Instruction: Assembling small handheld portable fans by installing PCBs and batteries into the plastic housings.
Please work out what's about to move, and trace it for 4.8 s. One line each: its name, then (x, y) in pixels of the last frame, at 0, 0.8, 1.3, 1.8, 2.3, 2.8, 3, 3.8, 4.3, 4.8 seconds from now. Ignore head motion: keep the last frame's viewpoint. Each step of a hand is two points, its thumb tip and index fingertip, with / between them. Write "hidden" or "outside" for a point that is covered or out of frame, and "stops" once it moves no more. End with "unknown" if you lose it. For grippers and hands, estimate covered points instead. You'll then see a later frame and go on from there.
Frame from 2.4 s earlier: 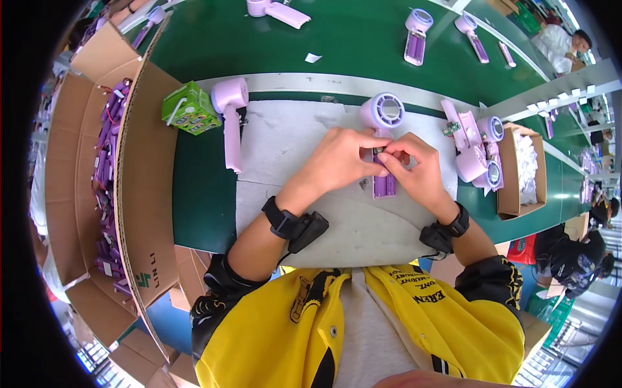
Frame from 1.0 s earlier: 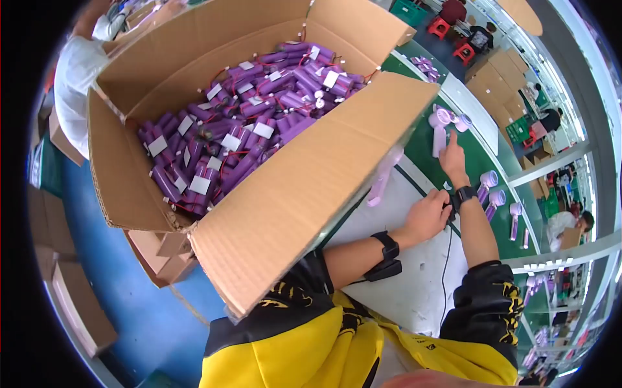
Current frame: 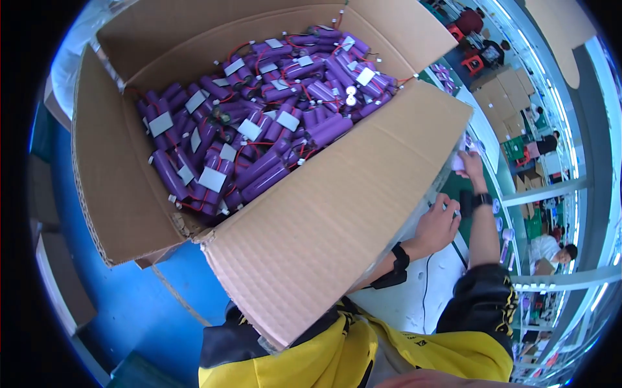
lilac fan housing with open handle: (459, 160) (437, 270) (442, 269) (449, 267) (456, 266) (419, 256) (409, 257) (407, 260) (426, 255) (424, 254)
purple two-cell battery pack: hidden hidden hidden (413, 85) (463, 260) (426, 279) (419, 282) (416, 287) (440, 279) (425, 276)
small green circuit board: hidden hidden hidden hidden (424, 246) (414, 252) (414, 257) (414, 256) (416, 251) hidden
left hand: (455, 219)/(455, 206) (457, 253)/(457, 243) (437, 252)/(437, 243) (437, 254)/(438, 246) (419, 260)/(423, 251) (409, 261)/(419, 255) (408, 260)/(420, 255) (402, 261)/(418, 262) (412, 261)/(421, 256) (408, 262)/(411, 256)
right hand: (457, 151)/(464, 153) (470, 232)/(467, 228) (256, 172)/(232, 157) (425, 99)/(407, 56) (451, 256)/(453, 251) (416, 267)/(428, 268) (412, 268)/(422, 269) (410, 278)/(420, 274) (428, 270)/(438, 267) (414, 267)/(422, 263)

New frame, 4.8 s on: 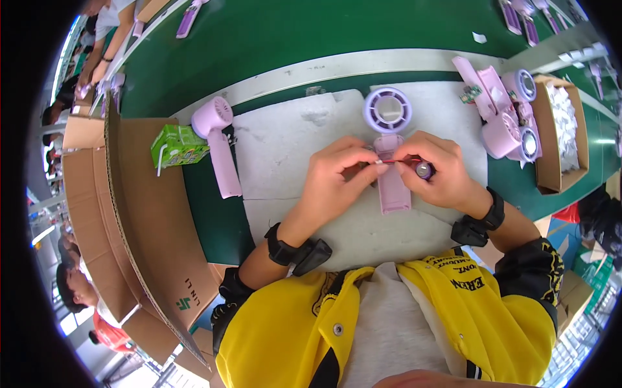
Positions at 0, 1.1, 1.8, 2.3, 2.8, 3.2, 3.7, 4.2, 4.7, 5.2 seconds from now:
purple two-cell battery pack: (423, 169) (423, 173) (419, 171) (421, 166) (421, 164) (427, 160) (428, 154) (431, 155) (434, 161) (433, 162)
small green circuit board: hidden (377, 159) (389, 156) (397, 150) (397, 152) (400, 151) (395, 146) (398, 146) (399, 152) (398, 154)
left hand: (384, 172)/(379, 161) (377, 179)/(377, 157) (381, 171)/(392, 147) (379, 165)/(384, 146) (380, 166)/(386, 149) (383, 168)/(389, 146) (385, 158)/(391, 136) (385, 159)/(393, 133) (389, 163)/(399, 135) (387, 165)/(398, 136)
right hand: (399, 169)/(398, 160) (399, 174)/(402, 167) (398, 166)/(397, 142) (399, 162)/(397, 140) (399, 162)/(391, 141) (401, 157)/(396, 137) (403, 154)/(406, 141) (407, 151)/(410, 139) (409, 156)/(412, 144) (410, 159)/(411, 147)

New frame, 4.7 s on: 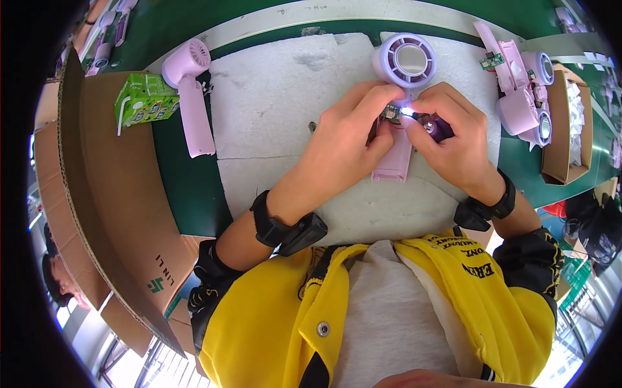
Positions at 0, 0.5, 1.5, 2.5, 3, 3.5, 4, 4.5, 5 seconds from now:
lilac fan housing with open handle: (399, 107) (400, 107) (401, 108) (381, 98) (378, 98) (376, 106) (373, 104) (374, 98) (370, 99)
purple two-cell battery pack: (437, 127) (436, 129) hidden (442, 115) (424, 117) (422, 122) (417, 120) (418, 115) (422, 138)
small green circuit board: (397, 113) (395, 116) (395, 118) (380, 104) (376, 108) (374, 115) (371, 113) (372, 106) (369, 106)
white adhesive backing paper: hidden hidden hidden (440, 130) (433, 116) (425, 122) (420, 118) hidden hidden
left hand: (383, 126)/(398, 94) (381, 128)/(397, 95) (388, 134)/(405, 99) (363, 114)/(389, 95) (360, 122)/(383, 100) (358, 131)/(380, 111) (355, 127)/(376, 106) (359, 117)/(378, 97) (360, 118)/(376, 93)
right hand: (407, 119)/(413, 106) (409, 123)/(412, 108) (410, 125)/(408, 109) (430, 139)/(418, 101) (438, 135)/(438, 124) (432, 143)/(436, 136) (430, 142)/(430, 135) (468, 80)/(469, 69) (416, 146)/(404, 116)

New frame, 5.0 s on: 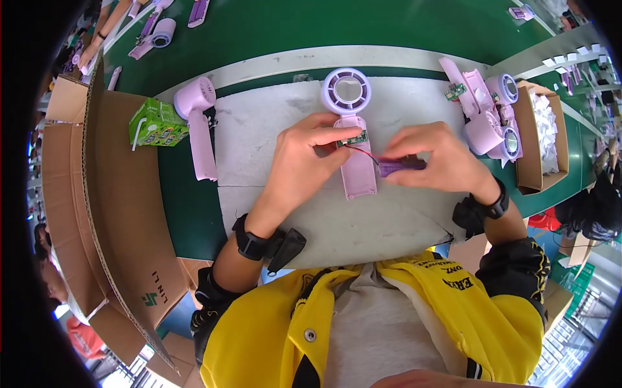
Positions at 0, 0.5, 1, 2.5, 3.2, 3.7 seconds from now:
lilac fan housing with open handle: (353, 133) (354, 132) (355, 133) (363, 131) (359, 130) (367, 132)
purple two-cell battery pack: (401, 166) (398, 180) (401, 182) (369, 171) (365, 170) (371, 175)
small green circuit board: (352, 139) (355, 139) (360, 136) hidden (360, 138) (367, 142)
left hand: (344, 150)/(358, 127) (348, 153)/(359, 128) (350, 155)/(364, 130) (340, 152)/(373, 128) (348, 173)/(368, 126) (356, 176)/(374, 129)
right hand: (396, 174)/(384, 146) (414, 211)/(373, 157) (418, 225)/(375, 157) (379, 199)/(382, 180) (371, 196)/(383, 180) (377, 198)/(391, 181)

